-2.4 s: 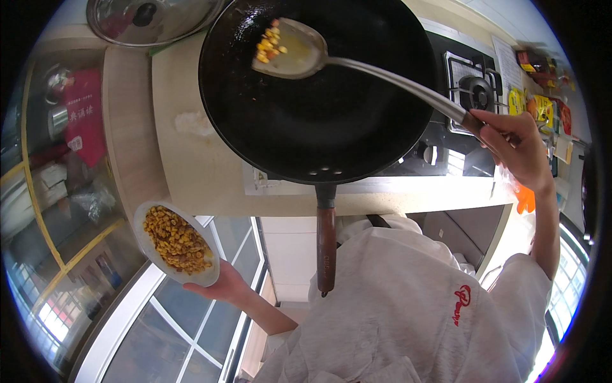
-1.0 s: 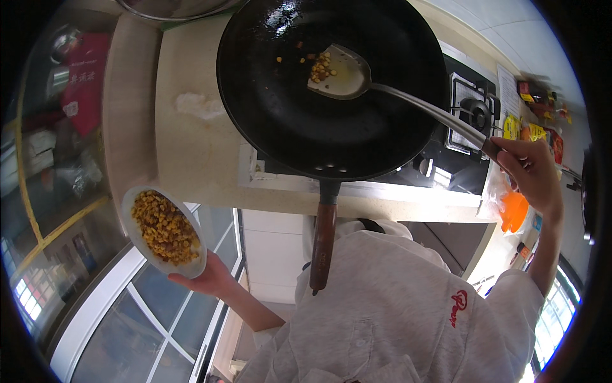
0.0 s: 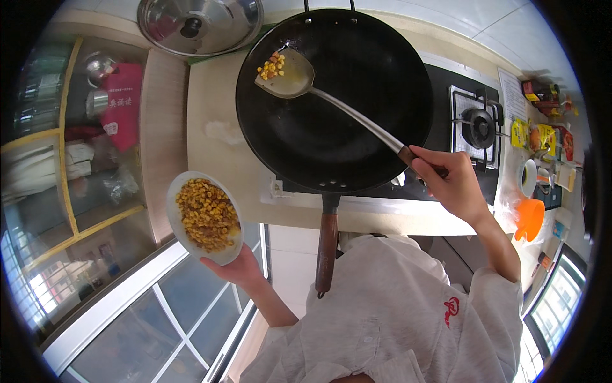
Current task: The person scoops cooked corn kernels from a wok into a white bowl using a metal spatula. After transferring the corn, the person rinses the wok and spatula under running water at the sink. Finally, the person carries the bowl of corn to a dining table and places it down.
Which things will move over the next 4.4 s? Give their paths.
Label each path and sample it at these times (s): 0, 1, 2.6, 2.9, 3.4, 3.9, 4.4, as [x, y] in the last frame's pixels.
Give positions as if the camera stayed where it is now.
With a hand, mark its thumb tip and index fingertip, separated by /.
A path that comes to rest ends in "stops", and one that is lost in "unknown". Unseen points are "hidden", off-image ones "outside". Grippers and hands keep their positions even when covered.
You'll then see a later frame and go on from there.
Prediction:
white bowl of corn: [205, 217] [199, 220] [199, 93] [204, 88] [214, 75] [209, 77] [172, 106]
metal spatula with wooden handle: [344, 108] [339, 106] [313, 120] [308, 123] [301, 125] [253, 115] [181, 149]
left hand: [203, 260]/[201, 235] [197, 258]/[194, 233] [180, 113]/[194, 98] [184, 107]/[198, 90] [192, 93]/[207, 80] [188, 97]/[203, 79] [156, 129]/[168, 106]
right hand: [417, 164]/[413, 150] [409, 167]/[405, 152] [366, 204]/[373, 186] [359, 208]/[367, 190] [356, 211]/[364, 192] [332, 206]/[341, 183] [277, 220]/[258, 206]

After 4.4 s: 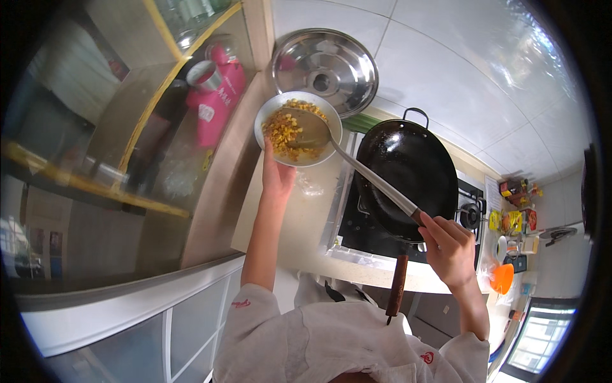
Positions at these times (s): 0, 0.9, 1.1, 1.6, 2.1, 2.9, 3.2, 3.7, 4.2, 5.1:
white bowl of corn: [297, 129] hidden hidden [285, 188] [274, 217] [272, 219] [270, 216] [291, 225] [291, 225] hidden
metal spatula with wooden handle: [359, 166] [368, 208] [367, 215] [356, 225] [367, 237] [428, 212] [430, 212] outside stops
black wok with wooden handle: [405, 178] [405, 178] [405, 178] [405, 178] [405, 178] [405, 178] [405, 178] [405, 178] [412, 180] [459, 339]
right hand: [426, 229]/[426, 215] [447, 270]/[443, 262] [446, 272]/[445, 267] [428, 267]/[428, 263] [428, 279]/[427, 271] [443, 252]/[443, 243] [440, 255]/[444, 237] [393, 292]/[372, 291] [377, 297]/[383, 299] outside

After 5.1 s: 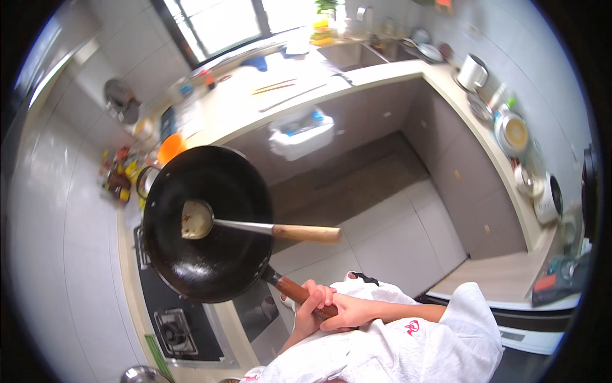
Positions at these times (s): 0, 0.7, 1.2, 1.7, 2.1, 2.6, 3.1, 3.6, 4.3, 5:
metal spatula with wooden handle: [251, 227] [251, 227] [251, 227] [251, 227] [251, 227] [251, 227] [364, 65] [358, 63] stops
black wok with wooden handle: [208, 224] [398, 63] [372, 41] [354, 51] [353, 58] [352, 61] [352, 60] [348, 75] stops
left hand: [319, 291]/[312, 299] [444, 118]/[438, 124] [410, 69]/[404, 73] [388, 69]/[385, 72] [389, 75]/[386, 82] [385, 89]/[380, 97] [393, 88]/[391, 94] [390, 94]/[390, 99] [391, 93]/[392, 96] [391, 92]/[392, 95]
right hand: [323, 325]/[317, 314] [431, 132]/[435, 132] [404, 76]/[407, 77] [386, 71]/[388, 72] [385, 82]/[387, 82] [381, 84]/[389, 95] [392, 47]/[394, 51] [377, 36]/[377, 37] [379, 39]/[379, 41] [379, 40]/[379, 43]

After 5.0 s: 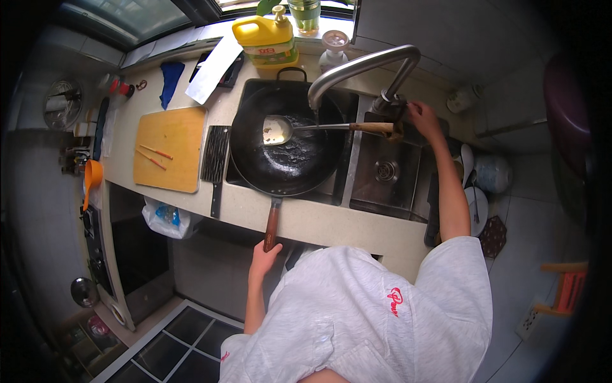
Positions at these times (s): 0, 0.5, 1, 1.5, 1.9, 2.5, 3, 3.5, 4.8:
metal spatula with wooden handle: [325, 126] [325, 126] [325, 126] [325, 126] [325, 126] [314, 149] [325, 175] [317, 172] [224, 278]
left hand: [281, 245]/[274, 251] [281, 245]/[274, 250] [281, 245]/[274, 250] [281, 246]/[274, 251] [281, 245]/[274, 250] [282, 245]/[275, 251] [289, 242]/[280, 245] [289, 242]/[282, 243] [278, 299]/[278, 297]
right hand: [410, 104]/[408, 106] [412, 108]/[413, 109] [415, 105]/[414, 110] [415, 106]/[414, 111] [411, 111]/[413, 115] [351, 160]/[369, 147] [356, 205]/[361, 206] [346, 200]/[354, 202] [239, 321]/[236, 319]

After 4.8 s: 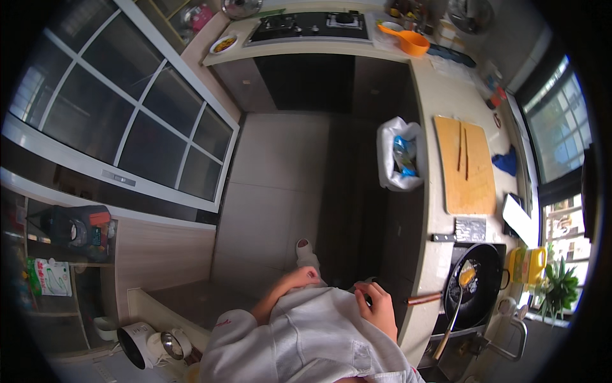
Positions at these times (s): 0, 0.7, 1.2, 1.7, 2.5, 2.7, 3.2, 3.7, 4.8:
white bowl of corn: [225, 44] [225, 44] [225, 44] [232, 46] [220, 41] [211, 46] [191, 103] [164, 162] [136, 195]
white-framed sliding glass door: [134, 105] [134, 105] [134, 105] [134, 105] [134, 105] [134, 105] [134, 105] [134, 105] [150, 94]
left hand: [319, 281]/[316, 277] [268, 164]/[267, 170] [218, 81]/[220, 81] [222, 59]/[224, 61] [209, 56]/[212, 58] [201, 64]/[205, 66] [192, 125]/[194, 126] [179, 188]/[178, 188] [142, 226]/[146, 214]
right hand: [360, 292]/[359, 287] [278, 141]/[278, 142] [248, 47]/[250, 48] [249, 40]/[252, 42] [240, 37]/[241, 40] [230, 40]/[230, 42] [200, 92]/[201, 95] [169, 150]/[171, 154] [149, 155]/[147, 159]

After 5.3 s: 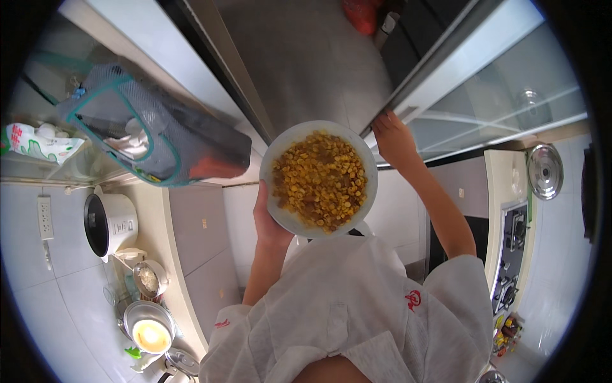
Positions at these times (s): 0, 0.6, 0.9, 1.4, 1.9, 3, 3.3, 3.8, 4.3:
white bowl of corn: [318, 179] [317, 182] [318, 187] [304, 213] [274, 215] [285, 215] [292, 233] [284, 239] [284, 239]
white-framed sliding glass door: [488, 105] [481, 237] [428, 281] hidden hidden hidden hidden hidden hidden
left hand: [261, 180]/[286, 164] [264, 182]/[290, 165] [261, 191]/[290, 170] [257, 213]/[279, 196] [239, 245]/[244, 218] [252, 233]/[252, 215] [251, 252]/[258, 246] [269, 294]/[260, 285] [208, 307]/[214, 284]
right hand: [381, 135]/[378, 123] [371, 222]/[375, 220] [360, 266]/[368, 268] [363, 239]/[360, 234] [316, 206]/[306, 199] [317, 200]/[321, 196] [313, 217]/[319, 214] [336, 231]/[334, 224] [383, 335]/[380, 332]

